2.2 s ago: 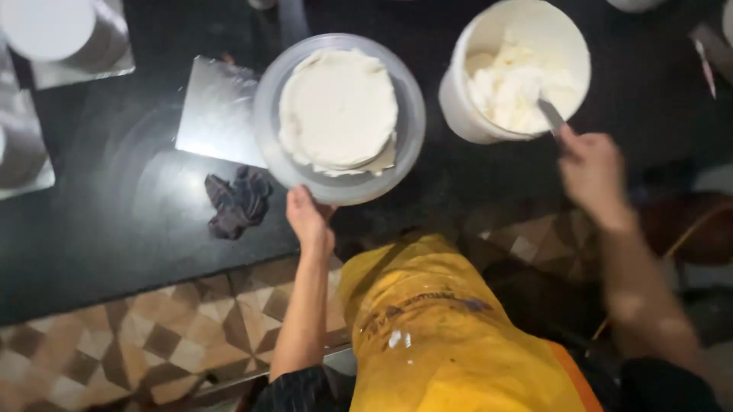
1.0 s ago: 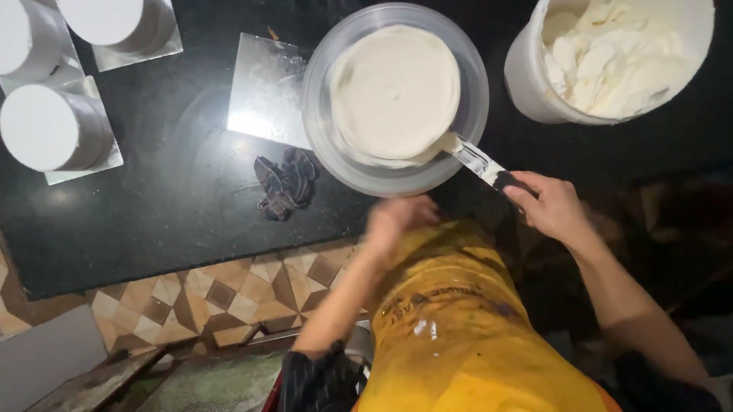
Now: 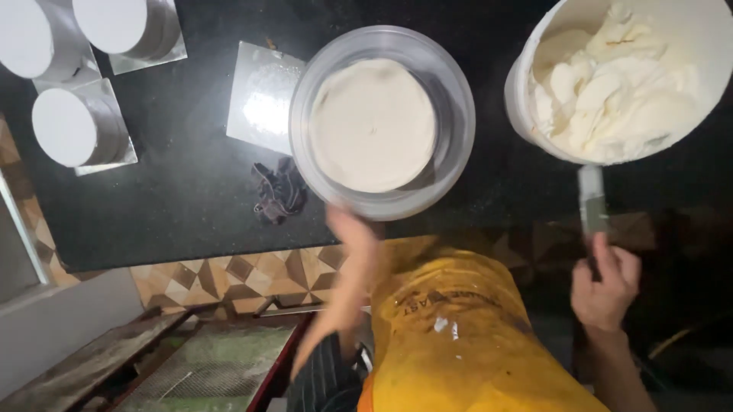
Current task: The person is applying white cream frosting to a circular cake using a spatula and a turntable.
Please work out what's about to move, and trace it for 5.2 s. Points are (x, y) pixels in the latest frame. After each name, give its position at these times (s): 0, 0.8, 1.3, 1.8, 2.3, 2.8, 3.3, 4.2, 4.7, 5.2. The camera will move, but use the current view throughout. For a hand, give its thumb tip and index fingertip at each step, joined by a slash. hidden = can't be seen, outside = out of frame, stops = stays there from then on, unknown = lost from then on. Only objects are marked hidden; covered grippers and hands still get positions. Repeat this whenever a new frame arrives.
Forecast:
metal icing spatula with dark handle: (593, 212) (489, 171) (498, 177) (599, 207) (470, 214) (457, 208) (431, 219) (504, 233) (497, 218) (492, 220)
round metal cake turntable: (381, 124) (402, 133) (402, 133) (404, 115) (413, 130) stops
round cream-frosted cake: (373, 126) (402, 144) (402, 144) (394, 125) (412, 132) stops
left hand: (336, 196)/(353, 177) (491, 261)/(516, 228) (470, 252)/(478, 233) (305, 124)/(322, 135) (454, 281)/(479, 253) (441, 273)/(471, 245) (419, 271)/(449, 256) (468, 290)/(484, 260) (469, 256)/(488, 216) (466, 255)/(483, 212)
right hand: (584, 259)/(598, 230) (502, 192)/(504, 167) (510, 199)/(510, 180) (581, 253)/(602, 227) (483, 270)/(484, 226) (471, 262)/(470, 219) (453, 271)/(448, 228) (510, 251)/(515, 213) (499, 237)/(500, 197) (494, 237)/(496, 196)

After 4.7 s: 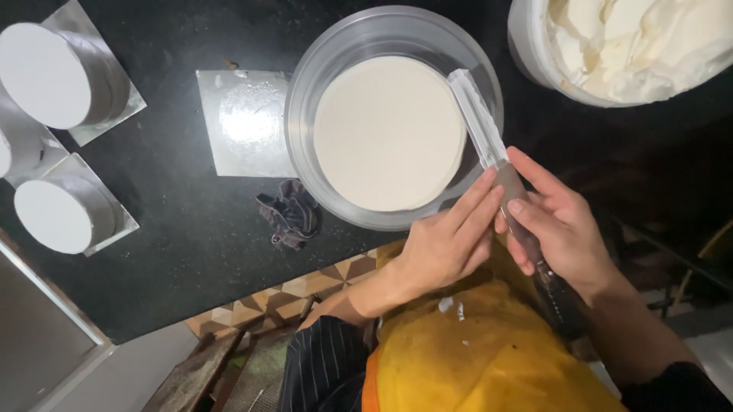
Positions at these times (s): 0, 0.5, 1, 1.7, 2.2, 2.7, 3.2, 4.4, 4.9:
metal icing spatula with dark handle: (510, 183) (505, 185) (600, 125) (500, 216) (472, 273) (466, 280) (605, 136) (370, 117) (357, 116)
round metal cake turntable: (394, 118) (394, 118) (357, 121) (382, 120) (382, 120) (382, 120) (344, 85) (438, 12) (434, 7)
round cream-frosted cake: (389, 134) (389, 134) (341, 135) (367, 144) (367, 144) (367, 144) (325, 97) outside outside
left hand: (483, 233)/(497, 189) (480, 232)/(491, 185) (254, 75)/(254, 61) (522, 316)/(539, 307) (504, 381)/(505, 374) (498, 399)/(489, 391) (254, 165)/(247, 150) (339, 123)/(353, 120) (378, 141)/(381, 136)
right hand: (515, 207)/(511, 156) (509, 206)/(506, 155) (606, 139)/(597, 150) (502, 193)/(485, 202) (460, 246)/(438, 250) (458, 262)/(433, 256) (602, 151)/(589, 168) (373, 179)/(359, 153) (379, 177)/(359, 150)

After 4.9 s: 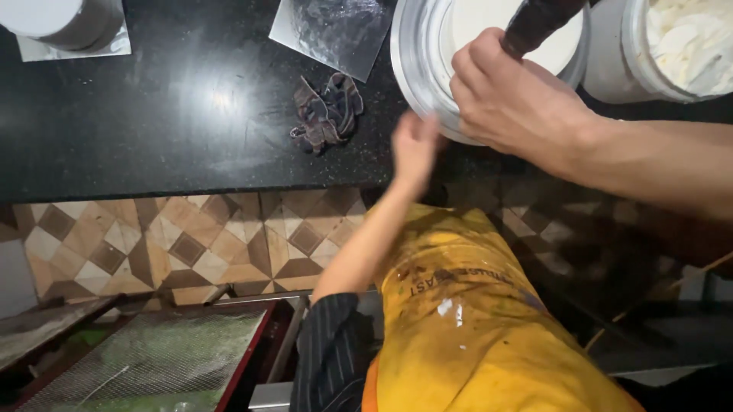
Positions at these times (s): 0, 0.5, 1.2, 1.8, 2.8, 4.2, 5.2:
metal icing spatula with dark handle: (525, 32) (532, 36) (542, 41) (553, 37) (646, 158) (539, 103) (578, 164)
round metal cake turntable: (490, 48) (486, 50) (484, 61) (486, 58) (457, 76) (466, 75) (439, 71)
round cream-frosted cake: (504, 18) (492, 21) (486, 30) (482, 27) (460, 65) (459, 83) (431, 77)
left hand: (432, 119)/(432, 118) (429, 114)/(426, 117) (437, 130)/(434, 128) (387, 96)/(391, 92) (349, 64)/(358, 63) (538, 197)/(572, 157) (333, 27)/(326, 51)
right hand: (501, 101)/(504, 67) (511, 110)/(521, 86) (509, 106)/(518, 78) (517, 105)/(526, 88) (622, 206)/(655, 170) (548, 129)/(553, 102) (562, 202)/(585, 175)

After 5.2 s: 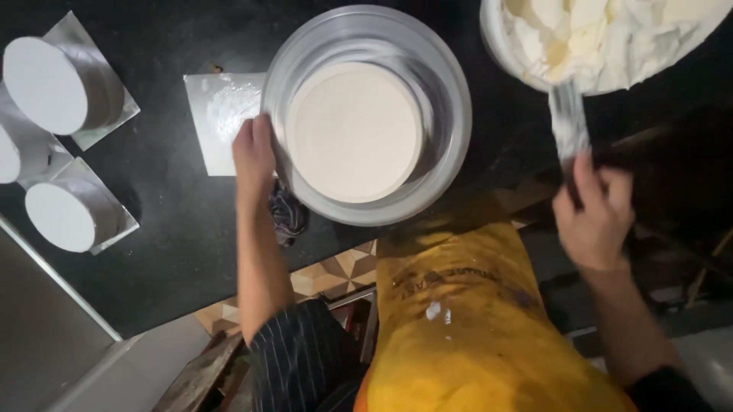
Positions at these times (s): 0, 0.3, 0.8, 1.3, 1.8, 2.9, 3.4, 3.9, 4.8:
metal icing spatula with dark handle: (572, 143) (487, 195) (456, 197) (450, 199) (432, 226) (447, 235) (348, 224) (520, 131) (469, 97)
round metal cake turntable: (366, 116) (390, 130) (390, 130) (390, 130) (390, 130) (390, 130) (390, 130) (390, 130) (381, 129)
round cream-frosted cake: (355, 133) (385, 137) (385, 137) (385, 137) (385, 137) (385, 137) (385, 137) (385, 137) (375, 136)
dark crumpled cloth: (287, 214) (287, 214) (287, 214) (287, 214) (287, 214) (310, 184) (345, 228) hidden hidden
left hand: (261, 117)/(271, 132) (466, 272)/(482, 249) (454, 274)/(474, 232) (449, 277)/(470, 236) (415, 269)/(433, 261) (323, 175)/(297, 173) (337, 203)/(341, 198) (327, 174)/(293, 165) (344, 167)/(339, 151)
right hand: (565, 190)/(580, 157) (505, 243)/(504, 199) (477, 249)/(470, 204) (472, 248)/(464, 207) (472, 262)/(457, 220) (497, 256)/(493, 247) (388, 240)/(390, 228) (539, 192)/(526, 144) (504, 152)/(496, 111)

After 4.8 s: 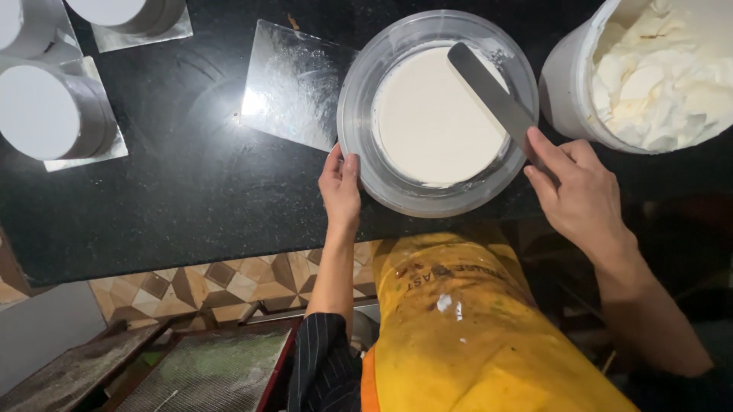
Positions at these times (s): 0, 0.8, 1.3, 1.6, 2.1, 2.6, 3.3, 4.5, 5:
metal icing spatula with dark handle: (510, 114) (416, 209) (519, 113) (482, 129) (402, 206) (532, 118) (451, 145) (647, 151) (694, 67)
round metal cake turntable: (438, 114) (441, 107) (444, 113) (441, 112) (440, 111) (444, 112) (436, 113) (434, 104) (453, 105)
round cream-frosted cake: (442, 116) (448, 110) (449, 114) (448, 112) (449, 114) (452, 115) (444, 111) (439, 104) (463, 99)
left hand: (352, 156)/(348, 140) (365, 179)/(369, 172) (371, 186)/(378, 197) (373, 187)/(381, 197) (392, 201)/(398, 208) (368, 180)/(375, 193) (373, 187)/(382, 196) (398, 184)/(407, 181) (415, 153)/(425, 156)
right hand: (527, 173)/(532, 133) (464, 244)/(448, 206) (535, 168)/(541, 129) (505, 184)/(505, 146) (449, 247)/(431, 211) (554, 178)/(551, 136) (491, 202)/(478, 167) (672, 186)/(672, 177) (727, 114)/(690, 110)

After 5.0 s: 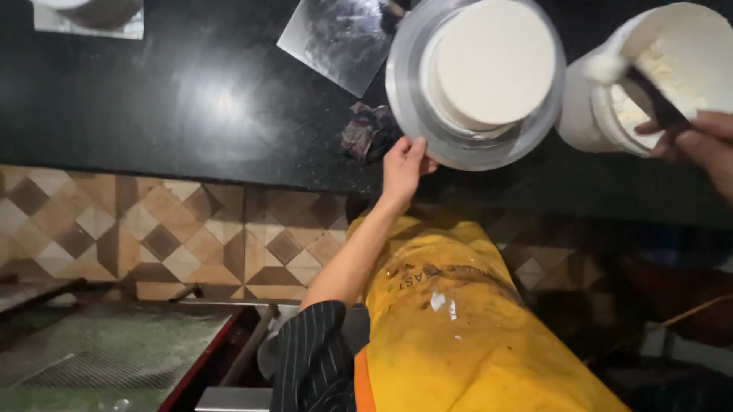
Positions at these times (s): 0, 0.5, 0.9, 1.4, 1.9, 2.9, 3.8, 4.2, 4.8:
metal icing spatula with dark handle: (657, 101) (482, 98) (455, 87) (445, 90) (535, 57) (531, 68) (554, 70) (565, 191) (534, 161)
round cream-frosted cake: (494, 64) (510, 59) (501, 41) (484, 53) (469, 71) (464, 76) (474, 72) (487, 81) (474, 67)
left hand: (419, 137)/(426, 143) (426, 124)/(433, 132) (431, 129)/(437, 136) (428, 132)/(434, 139) (407, 109)/(413, 109) (427, 131)/(427, 133) (391, 95)/(397, 92) (396, 102)/(400, 112) (445, 160)/(444, 177)
right hand: (679, 140)/(651, 136) (529, 89)/(510, 59) (502, 75)/(509, 66) (496, 97)/(490, 83) (499, 108)/(501, 91) (497, 124)/(503, 105) (515, 117)/(523, 99) (582, 218)/(575, 211) (544, 180)/(539, 174)

